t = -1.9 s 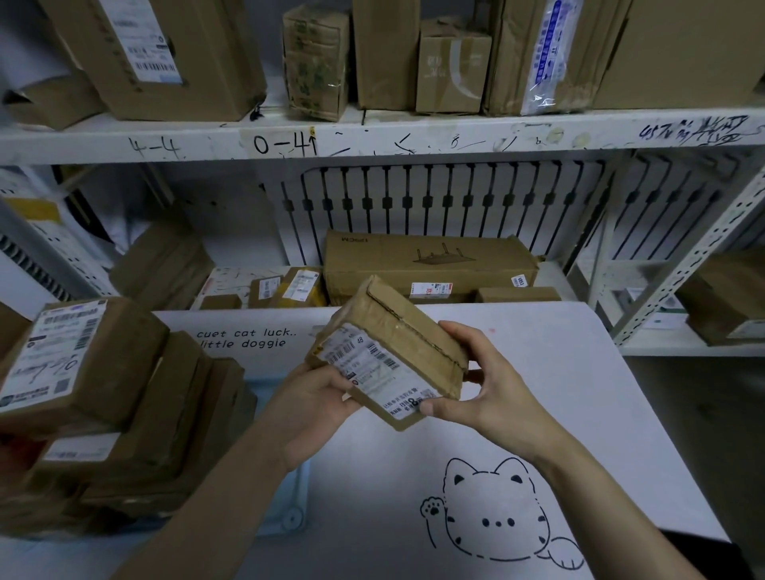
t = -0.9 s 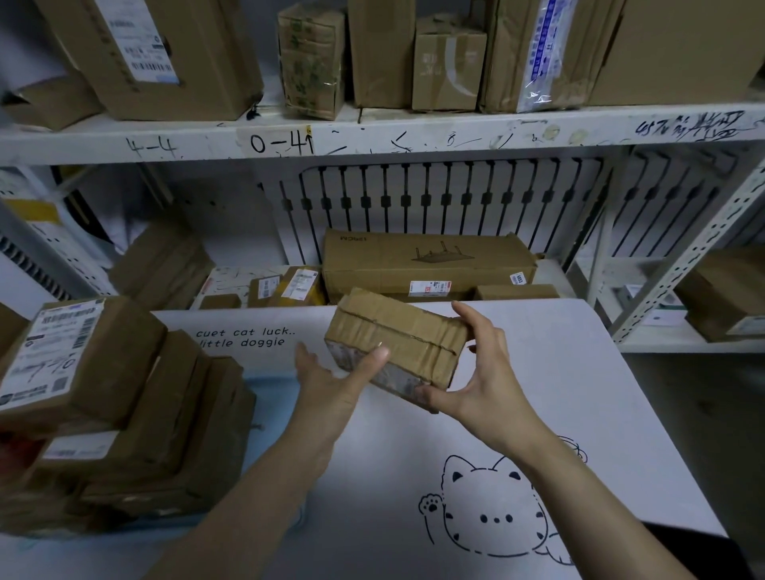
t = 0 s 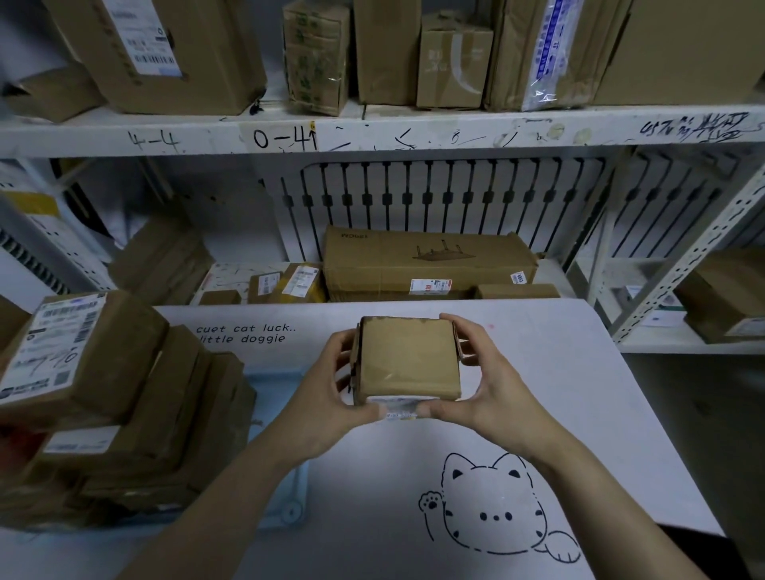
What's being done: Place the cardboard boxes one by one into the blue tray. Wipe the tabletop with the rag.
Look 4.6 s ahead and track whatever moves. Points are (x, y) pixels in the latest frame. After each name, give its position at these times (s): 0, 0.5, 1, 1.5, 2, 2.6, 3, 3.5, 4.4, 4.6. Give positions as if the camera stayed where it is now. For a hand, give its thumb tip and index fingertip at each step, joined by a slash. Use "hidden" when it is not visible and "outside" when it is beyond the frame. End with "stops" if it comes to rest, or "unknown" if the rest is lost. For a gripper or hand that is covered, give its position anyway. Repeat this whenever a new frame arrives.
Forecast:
small cardboard box with white shipping label: (408, 362) (405, 353) (411, 350) (378, 341) (162, 286) outside outside outside hidden hidden
dark brown rag: (704, 554) (704, 554) (704, 554) hidden hidden hidden hidden hidden (688, 576) (679, 579)
left hand: (391, 409)/(375, 335) (365, 398)/(377, 343) (377, 396)/(377, 336) (368, 362)/(345, 314) (44, 314)/(83, 290) outside outside outside (443, 472)/(429, 427) (451, 454)/(441, 411)
right hand: (416, 408)/(438, 317) (450, 353)/(421, 344) (459, 368)/(431, 330) (428, 323)/(412, 300) (210, 265)/(207, 283) outside/(30, 308) outside/(38, 291) (54, 270)/(134, 277) (604, 527)/(674, 535) (624, 505)/(695, 537)

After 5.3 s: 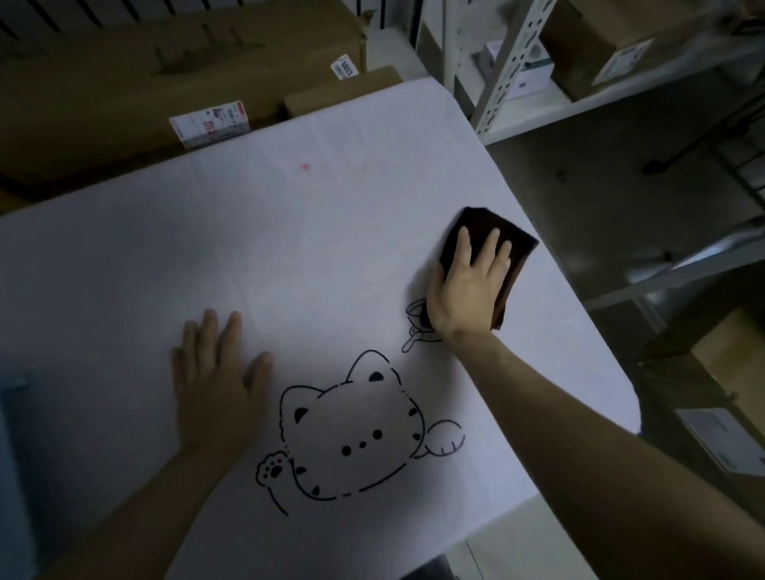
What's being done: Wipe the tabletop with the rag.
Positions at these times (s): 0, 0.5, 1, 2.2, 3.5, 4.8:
dark brown rag: (483, 263) (398, 212) (252, 250) (66, 274) (228, 269) (468, 249)
left hand: (261, 354)/(230, 317) (265, 356)/(232, 321) (266, 356)/(235, 319) (268, 357)/(238, 330) (157, 423)/(132, 403) (288, 384)/(263, 344)
right hand: (444, 263)/(468, 230) (384, 224)/(372, 190) (261, 268)/(237, 265) (82, 284)/(21, 261) (210, 289)/(196, 251) (450, 254)/(454, 214)

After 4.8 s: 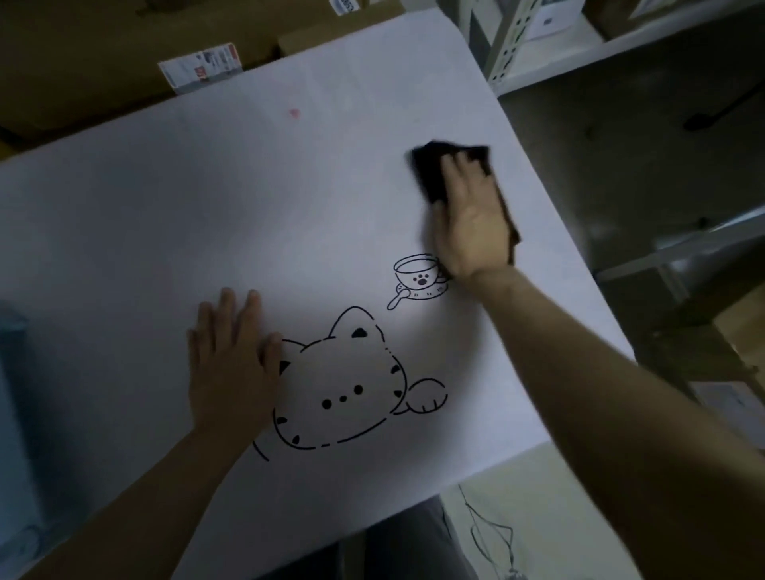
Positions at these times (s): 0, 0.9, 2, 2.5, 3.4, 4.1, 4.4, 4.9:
dark brown rag: (463, 201) (335, 374) (234, 428) (218, 396) (84, 504) outside outside outside
light blue plastic tray: (17, 442) (17, 442) outside outside outside stops
left hand: (271, 335)/(248, 297) (207, 471)/(211, 434) outside outside outside outside outside outside
right hand: (442, 206)/(449, 162) (345, 383)/(306, 353) (252, 441)/(196, 409) (235, 405)/(178, 372) (94, 523)/(47, 503) outside outside outside

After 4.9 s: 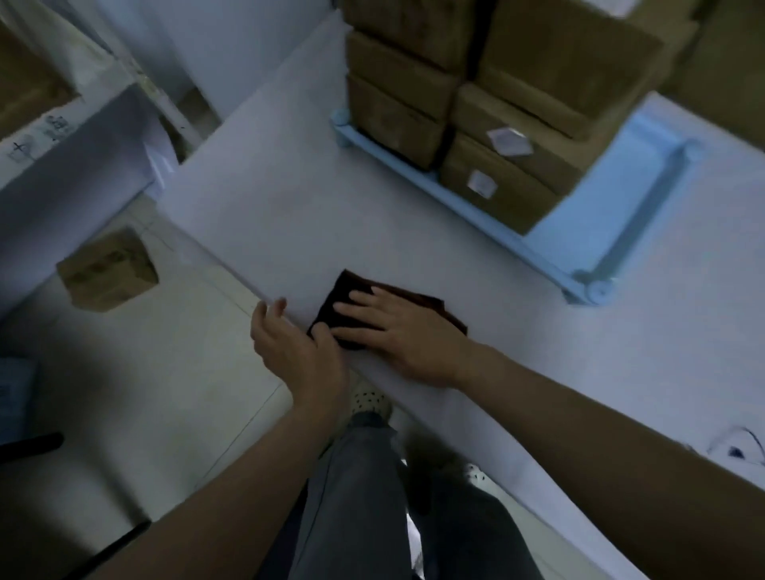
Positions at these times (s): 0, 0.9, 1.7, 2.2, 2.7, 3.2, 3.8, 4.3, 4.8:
dark brown rag: (382, 316) outside outside (716, 526) outside outside (734, 502) (719, 417) (622, 204)
left hand: (311, 326)/(285, 302) (653, 464)/(622, 427) (626, 428)/(639, 443) (661, 454)/(670, 464) outside (758, 551)/outside (715, 491)/(683, 504) (718, 364)/(697, 352) (550, 239)/(528, 240)
right hand: (375, 340)/(339, 326) outside outside (676, 538)/(668, 487) outside outside (726, 512)/(761, 455) (747, 401)/(716, 377) (645, 202)/(671, 210)

